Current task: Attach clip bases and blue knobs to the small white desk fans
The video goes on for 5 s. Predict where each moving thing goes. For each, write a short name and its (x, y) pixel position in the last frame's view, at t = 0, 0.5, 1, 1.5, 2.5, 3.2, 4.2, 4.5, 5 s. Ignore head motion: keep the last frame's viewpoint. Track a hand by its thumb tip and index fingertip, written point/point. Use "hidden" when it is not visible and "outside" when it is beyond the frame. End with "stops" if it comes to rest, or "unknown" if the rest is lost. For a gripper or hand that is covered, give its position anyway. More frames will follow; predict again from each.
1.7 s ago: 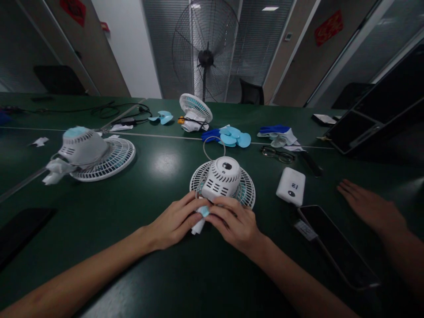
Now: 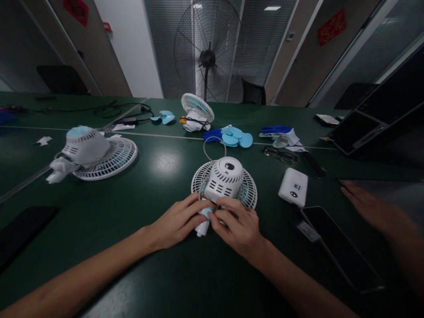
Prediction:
right hand: (214, 214)/(215, 215) (213, 214)/(214, 215) (216, 216)/(210, 211) (212, 216)/(211, 214) (216, 217)/(208, 208) (212, 215)/(210, 212) (215, 216)/(208, 209) (217, 219)/(206, 210) (209, 214)/(209, 215)

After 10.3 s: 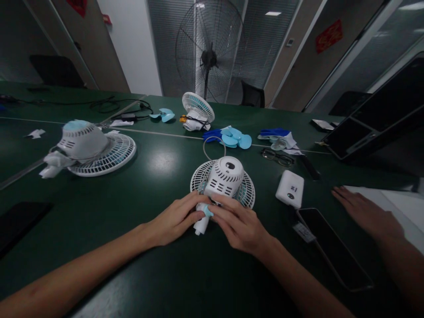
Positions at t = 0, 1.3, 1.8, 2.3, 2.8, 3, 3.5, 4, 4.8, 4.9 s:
small white desk fan with white motor cap: (223, 183) (224, 183) (211, 173) (159, 131) stops
small white desk fan with blue motor cap: (92, 148) (92, 148) (92, 148) (92, 148) (95, 148) (97, 146) (93, 148) (111, 170) (233, 186) (232, 187)
small light blue knob: (207, 211) (210, 211) (182, 179) (148, 138) stops
white plastic fan mounting bracket: (52, 166) (52, 166) (52, 166) (52, 166) (61, 165) (64, 164) (76, 181) (107, 211) (202, 225) (198, 226)
left hand: (203, 213)/(212, 205) (204, 217)/(213, 206) (189, 183)/(186, 177) (153, 140)/(149, 134) (72, 166)/(65, 150) (77, 167)/(71, 148) (76, 161)/(63, 151) (109, 190)/(96, 183) (203, 207)/(209, 196) (195, 220)/(205, 209)
right hand: (218, 218)/(210, 207) (214, 212)/(213, 214) (217, 220)/(216, 226) (215, 215)/(214, 222) (212, 213)/(213, 220) (213, 212)/(214, 220) (212, 213)/(213, 220) (209, 213)/(210, 220) (206, 228)/(206, 224) (206, 228)/(205, 221)

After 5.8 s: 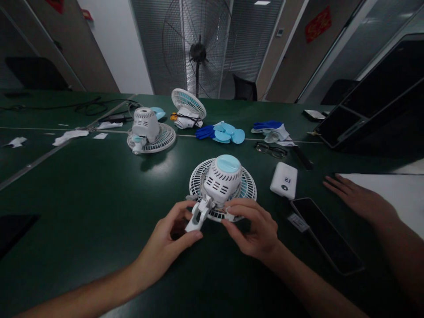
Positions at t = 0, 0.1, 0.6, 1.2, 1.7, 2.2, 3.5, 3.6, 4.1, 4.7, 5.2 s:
white plastic bolt: (225, 216) (224, 217) (217, 220) (210, 215) stops
left hand: (200, 233)/(197, 207) (202, 230)/(199, 206) (202, 230)/(201, 206) (198, 224)/(203, 211) (203, 221)/(214, 205) stops
right hand: (227, 220)/(228, 212) (226, 219)/(224, 212) (219, 225)/(217, 218) (216, 221)/(210, 211) (220, 219)/(213, 214) (214, 219)/(216, 212) (217, 213)/(218, 226) (217, 213)/(218, 223) (215, 216)/(216, 221) (221, 220)/(214, 215) (217, 220)/(217, 221)

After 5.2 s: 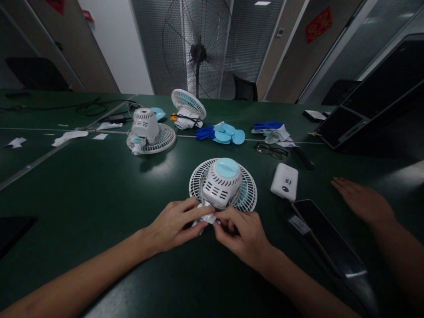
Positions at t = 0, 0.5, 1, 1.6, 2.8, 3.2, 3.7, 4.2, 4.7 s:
right hand: (217, 223)/(217, 223) (217, 226)/(216, 217) (216, 223)/(215, 219) (219, 224)/(216, 216) (219, 225)/(216, 217) (216, 225)/(213, 219) (212, 222)/(215, 227) (216, 226)/(214, 219) (214, 216)/(218, 236)

